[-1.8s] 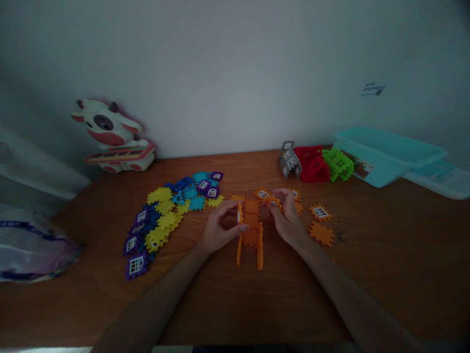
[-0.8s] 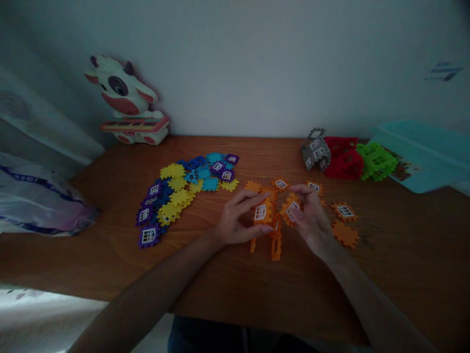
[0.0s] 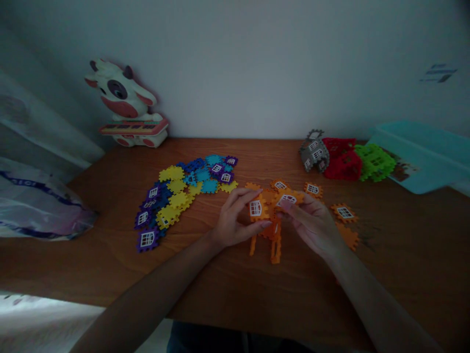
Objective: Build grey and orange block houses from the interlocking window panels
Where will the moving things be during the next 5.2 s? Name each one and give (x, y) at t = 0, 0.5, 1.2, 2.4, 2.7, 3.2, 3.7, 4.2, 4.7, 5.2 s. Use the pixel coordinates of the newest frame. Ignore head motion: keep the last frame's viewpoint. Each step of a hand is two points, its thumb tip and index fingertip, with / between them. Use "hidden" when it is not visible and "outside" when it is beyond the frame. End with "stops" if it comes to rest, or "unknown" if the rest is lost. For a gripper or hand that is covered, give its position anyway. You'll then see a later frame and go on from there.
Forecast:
orange window panel: (257, 208) (257, 208) (262, 213) (253, 201) (254, 210) (255, 215) (253, 217) (251, 211) (254, 211) (255, 214)
orange window panel: (286, 201) (279, 204) (276, 215) (293, 201) (297, 210) (292, 222) stops
left hand: (269, 224)/(263, 191) (268, 222)/(265, 193) (267, 233)/(270, 199) (255, 216)/(259, 190) (253, 228)/(257, 197) (251, 234)/(259, 201) (250, 235)/(258, 205) (250, 225)/(256, 197) (253, 227)/(257, 197) (254, 230)/(261, 199)
right hand: (282, 202)/(281, 200) (282, 202)/(278, 186) (275, 210)/(270, 197) (293, 192)/(292, 184) (277, 208)/(281, 202) (273, 239)/(269, 212) (275, 238)/(271, 215) stops

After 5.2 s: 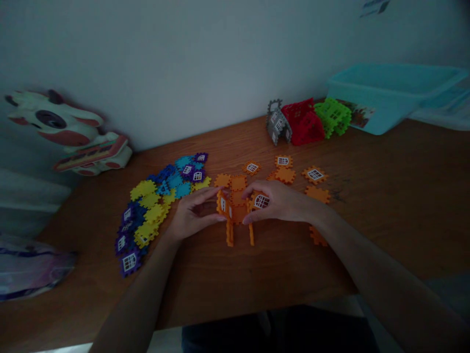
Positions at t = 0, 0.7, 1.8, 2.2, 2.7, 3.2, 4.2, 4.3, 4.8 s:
orange window panel: (261, 201) (268, 180) (263, 185) (264, 182) (267, 169) (252, 176) (246, 195) stops
right hand: (244, 223)/(242, 201) (249, 186)/(259, 169) (261, 187)/(253, 179) (261, 186)/(254, 183) (255, 176)/(266, 163) (247, 186)/(247, 165) (250, 209)/(239, 184) stops

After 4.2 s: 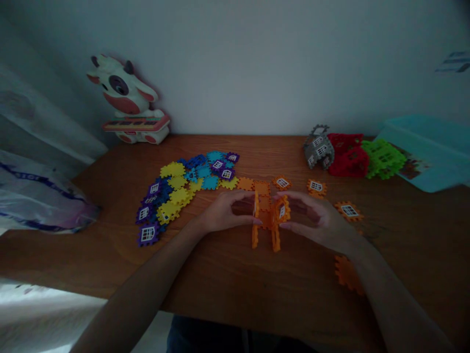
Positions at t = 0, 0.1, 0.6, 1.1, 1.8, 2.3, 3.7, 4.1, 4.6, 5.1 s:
orange interlocking panel assembly: (265, 218) (265, 217) (264, 216) (264, 219) (263, 219) (258, 218) (260, 225) stops
orange window panel: (256, 205) (256, 204) (257, 205) (257, 206) (254, 204) (239, 203) hidden hidden hidden (223, 225)
orange window panel: (283, 210) (283, 209) (282, 210) (283, 208) (287, 210) (298, 222) hidden hidden hidden hidden
left hand: (260, 224)/(262, 199) (260, 225)/(263, 201) (260, 225)/(263, 202) (260, 226)/(264, 202) (257, 226)/(260, 202) (242, 221)/(243, 197) (256, 210)/(252, 208) (272, 256)/(270, 204) (268, 240)/(270, 201) (263, 253)/(257, 220)
right hand: (284, 225)/(277, 196) (283, 225)/(276, 196) (281, 225)/(274, 196) (280, 225)/(274, 194) (283, 225)/(279, 200) (290, 228)/(282, 215) (265, 216)/(260, 199) (263, 219)/(262, 196) (264, 218)/(263, 198) (270, 249)/(265, 220)

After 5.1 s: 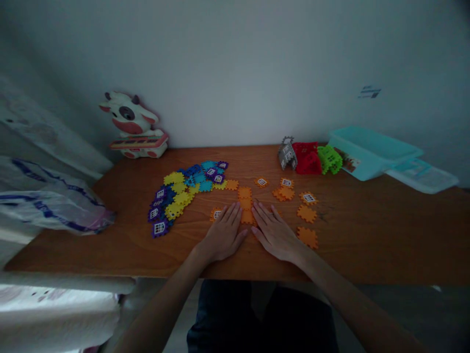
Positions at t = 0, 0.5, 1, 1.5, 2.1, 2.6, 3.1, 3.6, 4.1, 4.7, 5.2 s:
orange window panel: (261, 182) (261, 182) (261, 182) (262, 181) (204, 224) (208, 233) (211, 237) (211, 236) (214, 235) stops
orange window panel: (287, 182) (287, 182) (287, 182) (286, 184) (286, 184) (284, 185) (282, 187) (286, 180) (279, 240) (280, 239) (278, 235)
left hand: (247, 234)/(243, 212) (237, 226)/(241, 210) (259, 187)/(257, 182) (265, 184)/(265, 175) (208, 223)/(207, 212) (214, 235)/(208, 224) (211, 246)/(211, 228) (211, 244)/(209, 229) (213, 243)/(214, 231) (213, 242)/(217, 232) (216, 242)/(221, 232)
right hand: (253, 231)/(249, 212) (258, 223)/(254, 205) (280, 184)/(284, 179) (282, 186)/(283, 177) (279, 184)/(285, 176) (284, 179)/(289, 174) (277, 188)/(285, 184) (284, 182)/(283, 179) (281, 255)/(275, 239) (281, 246)/(276, 232) (281, 240)/(271, 235)

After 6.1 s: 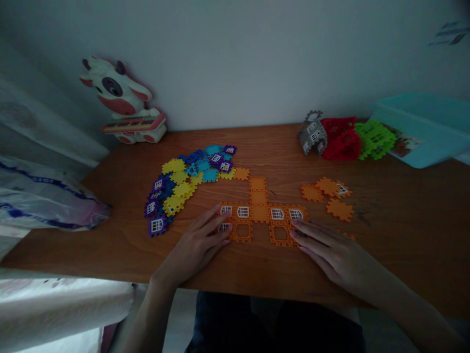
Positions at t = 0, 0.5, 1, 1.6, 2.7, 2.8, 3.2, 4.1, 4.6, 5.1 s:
solid orange panel: (340, 210) (340, 210) (340, 210) (340, 210) (340, 210) (340, 210) (340, 210) (347, 213) (335, 206) (253, 189)
solid orange panel: (348, 237) (348, 237) (348, 237) (348, 237) (348, 237) (348, 237) (352, 233) (372, 219) (359, 212) (269, 194)
left hand: (224, 241)/(236, 229) (241, 230)/(245, 207) (247, 229)/(255, 204) (248, 200)/(250, 184) (245, 185)/(245, 178) (244, 184)/(245, 179) (237, 176)/(239, 175) (235, 174)/(238, 172) (237, 175)/(239, 173) (251, 193)/(251, 182)
right hand: (311, 246)/(289, 236) (286, 232)/(280, 216) (270, 238)/(270, 205) (335, 239)/(329, 210) (324, 236)/(326, 206) (324, 236)/(325, 206) (334, 231)/(329, 212) (340, 217)/(369, 218) (330, 210)/(362, 212) (254, 188)/(276, 193)

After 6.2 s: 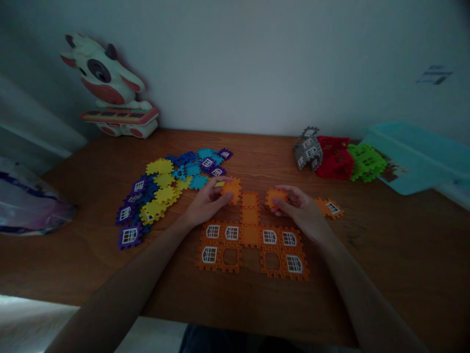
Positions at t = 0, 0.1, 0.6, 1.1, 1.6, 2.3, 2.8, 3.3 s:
solid orange panel: (231, 192) (233, 205) (233, 213) stops
solid orange panel: (276, 199) (273, 204) (269, 213) stops
left hand: (235, 196)/(231, 185) (236, 199)/(232, 193) (236, 205)/(238, 205) (233, 204)/(239, 203) (238, 212)/(242, 204) (241, 220)/(240, 207) (241, 222)/(238, 208) (240, 222)/(242, 206)
right hand: (273, 199)/(274, 189) (271, 202)/(270, 194) (265, 208)/(263, 205) (266, 205)/(265, 206) (264, 207)/(263, 208) (261, 215)/(257, 206) (261, 215)/(260, 207) (265, 213)/(261, 206)

